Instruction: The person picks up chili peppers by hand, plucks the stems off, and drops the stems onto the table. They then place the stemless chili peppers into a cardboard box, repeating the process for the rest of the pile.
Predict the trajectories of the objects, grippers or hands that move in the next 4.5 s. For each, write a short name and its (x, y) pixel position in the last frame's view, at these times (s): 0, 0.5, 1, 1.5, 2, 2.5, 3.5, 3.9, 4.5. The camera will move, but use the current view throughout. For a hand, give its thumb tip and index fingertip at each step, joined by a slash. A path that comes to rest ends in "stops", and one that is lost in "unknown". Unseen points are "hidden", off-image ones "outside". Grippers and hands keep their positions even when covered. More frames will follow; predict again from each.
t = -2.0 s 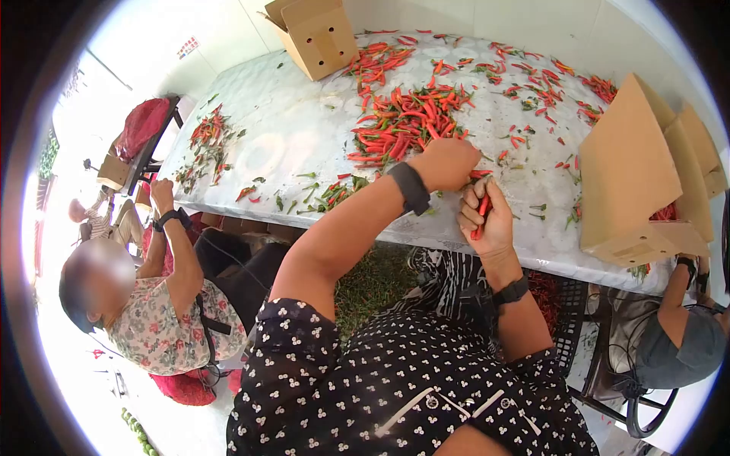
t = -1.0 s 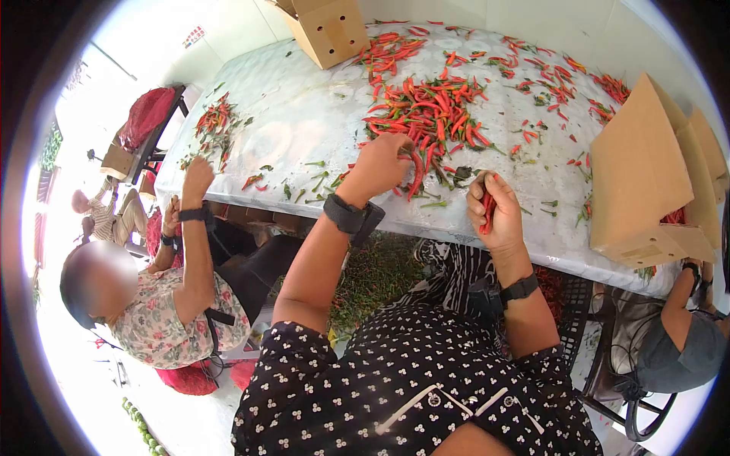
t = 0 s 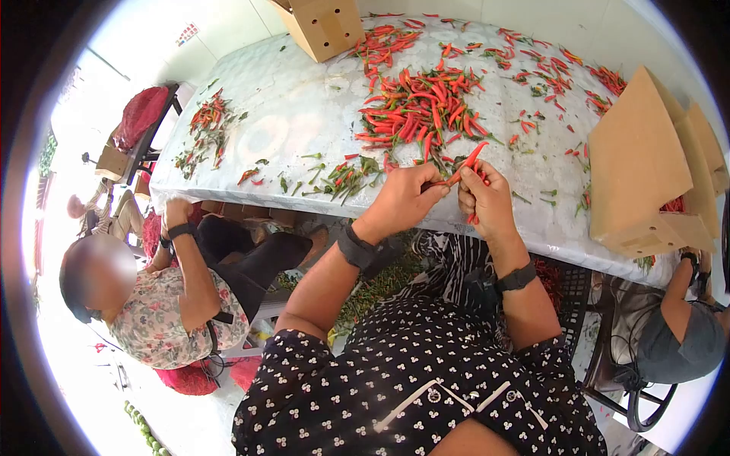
bunch of red chili peppers: (476, 196) (484, 196) (493, 183) (481, 123) (483, 120) (481, 124) (498, 123) (493, 120) (492, 119)
long red chili pepper: (467, 164) (490, 161) (505, 149) hidden hidden hidden hidden hidden hidden
red chili pepper: hidden hidden hidden hidden hidden hidden (443, 84) (475, 94) (476, 98)
left hand: (444, 191)/(437, 190) (388, 155)/(396, 154) (433, 141)/(423, 131) (450, 92)/(451, 95) (454, 87)/(454, 93) (456, 97)/(451, 104) (447, 112)/(441, 105) (466, 106)/(462, 112) (468, 105)/(464, 108)
right hand: (466, 167)/(463, 170) (488, 166)/(479, 174) (495, 148)/(486, 163) (464, 95)/(464, 102) (466, 98)/(463, 104) (464, 108)/(463, 112) (486, 91)/(486, 99) (479, 94)/(478, 97) (480, 90)/(479, 98)

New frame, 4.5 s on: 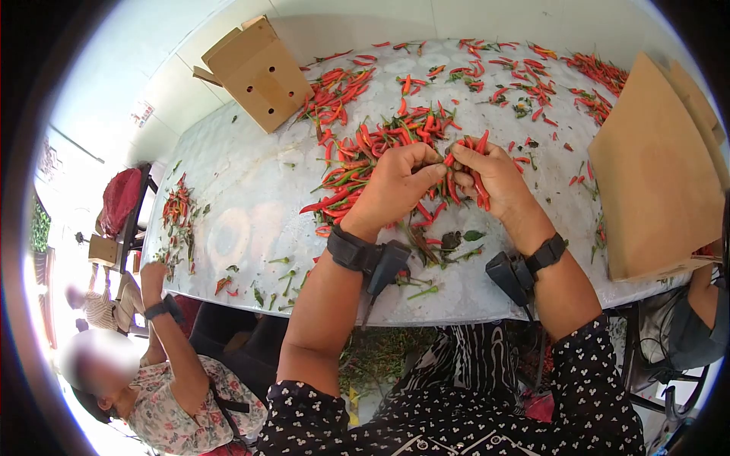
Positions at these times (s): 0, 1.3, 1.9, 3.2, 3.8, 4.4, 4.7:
bunch of red chili peppers: (478, 180) (501, 171) (481, 170) (494, 163) (480, 165) (488, 159) (485, 158)
red chili pepper: (452, 156) (470, 144) (457, 148) hidden hidden hidden hidden
left hand: (443, 169)/(439, 172) (443, 164)/(442, 164) (446, 175)/(440, 174) (444, 181)/(448, 165) (448, 163)/(453, 142) (446, 170)/(444, 171) (438, 164)/(428, 165)
right hand: (456, 144)/(456, 155) (471, 149)/(474, 158) (455, 152)/(456, 152) (482, 132)/(478, 141) (457, 152)/(460, 158) (466, 141)/(467, 146) (465, 140)/(465, 146)

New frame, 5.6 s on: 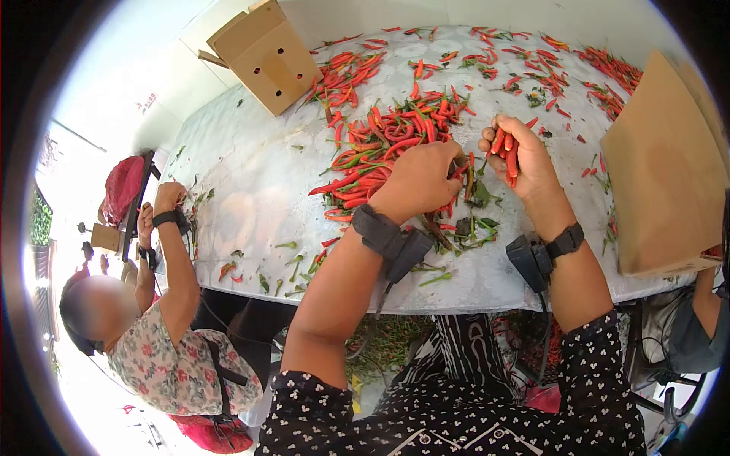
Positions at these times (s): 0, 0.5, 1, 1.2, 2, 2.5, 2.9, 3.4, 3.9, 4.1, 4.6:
bunch of red chili peppers: (506, 150) (508, 152) (496, 152) (495, 152) (499, 151) (482, 149) (495, 140) (506, 150) (506, 150) (507, 150) (502, 153)
left hand: (457, 181)/(455, 162) (462, 181)/(452, 166) (460, 138)/(463, 132) (463, 140)/(463, 136) (464, 141)/(462, 137) (458, 138)/(456, 131) (447, 125)/(449, 134) (477, 199)/(480, 187) (463, 151)/(468, 150) (430, 121)/(436, 126) (432, 159)/(420, 145)
right hand: (502, 116)/(495, 126) (496, 120)/(495, 134) (475, 131)/(468, 130) (473, 132)/(465, 127) (474, 132)/(471, 132) (458, 162)/(462, 156) (469, 146)/(470, 144) (489, 119)/(487, 124) (491, 119)/(488, 125) (492, 120)/(488, 126) (484, 126)/(481, 131)

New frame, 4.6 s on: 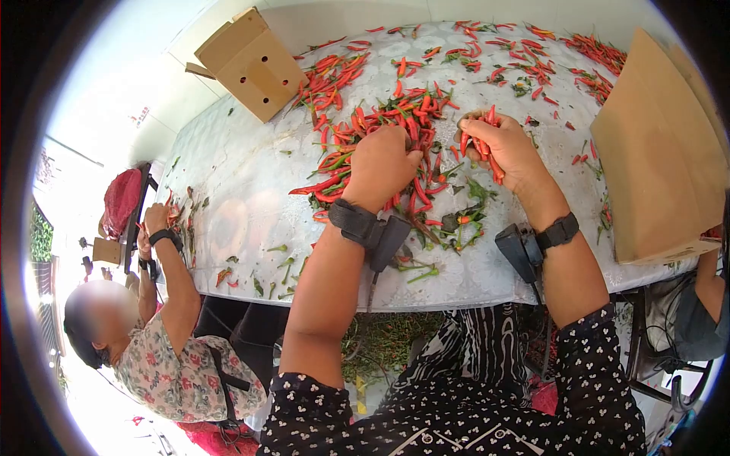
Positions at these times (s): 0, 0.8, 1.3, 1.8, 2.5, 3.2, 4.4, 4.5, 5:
bunch of red chili peppers: (484, 144) (473, 150) (477, 153) (485, 140) (470, 156) (477, 147) (479, 149) (479, 148) (473, 154)
left hand: (416, 155)/(402, 142) (434, 131)/(436, 132) (417, 126)/(406, 128) (418, 169)/(405, 161) (442, 137)/(446, 136) (442, 150)/(443, 147) (425, 169)/(416, 161) (427, 172)/(416, 165) (444, 150)/(440, 155)
right hand: (463, 118)/(461, 124) (443, 145)/(442, 142) (452, 135)/(452, 146) (480, 111)/(470, 118) (445, 147)/(442, 142) (460, 121)/(456, 130) (457, 127)/(466, 139) (456, 127)/(465, 139) (449, 131)/(452, 135)

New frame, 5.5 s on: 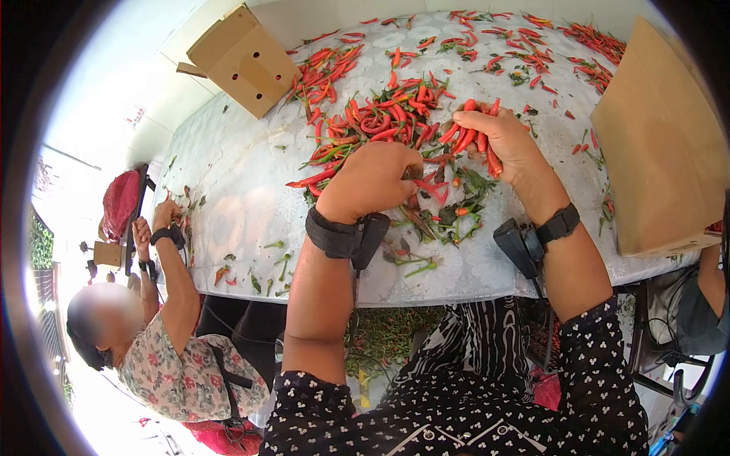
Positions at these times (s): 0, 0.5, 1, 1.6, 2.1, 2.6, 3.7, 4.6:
bunch of red chili peppers: (474, 135) (474, 136) (471, 134) (471, 119) hidden hidden hidden hidden
red chili pepper: (424, 186) (434, 119) (443, 122) (439, 119) hidden hidden hidden hidden
small bunch of red chili peppers: hidden hidden hidden hidden hidden hidden (450, 140) (457, 125)
left hand: (412, 186)/(413, 171) (425, 140)/(411, 138) (432, 144)/(426, 145) (418, 136)/(411, 140) (391, 104)/(399, 108) (244, 104)/(254, 113) (333, 89)/(339, 100) (442, 142)/(438, 141)

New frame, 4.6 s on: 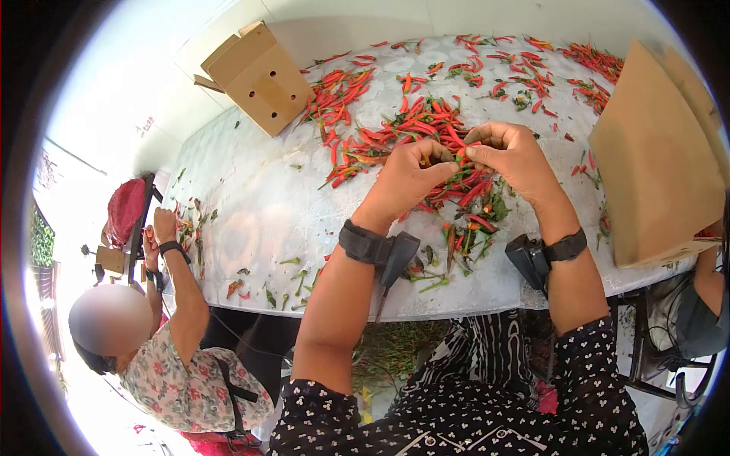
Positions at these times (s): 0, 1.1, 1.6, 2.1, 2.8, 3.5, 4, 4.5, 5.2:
small bunch of red chili peppers: (469, 152) (488, 154) (492, 166) (500, 150) (497, 156) (511, 177) (477, 190) (494, 176) (492, 166)
red chili pepper: hidden hidden hidden hidden hidden hidden hidden (444, 193) (453, 147)
left hand: (456, 168)/(451, 166) (449, 162)/(446, 159) (450, 166)/(448, 168) (454, 176)/(452, 172) (452, 170)/(451, 167) (456, 185)/(455, 180) (446, 188)/(446, 180) (427, 201)/(419, 186) (439, 169)/(433, 168)
right hand: (468, 151)/(468, 146) (482, 154)/(478, 159) (475, 183)/(474, 172) (481, 148)/(482, 148) (483, 129)/(474, 129) (485, 148)/(479, 145) (478, 208)/(470, 192) (477, 161)/(469, 159) (483, 134)/(480, 151)

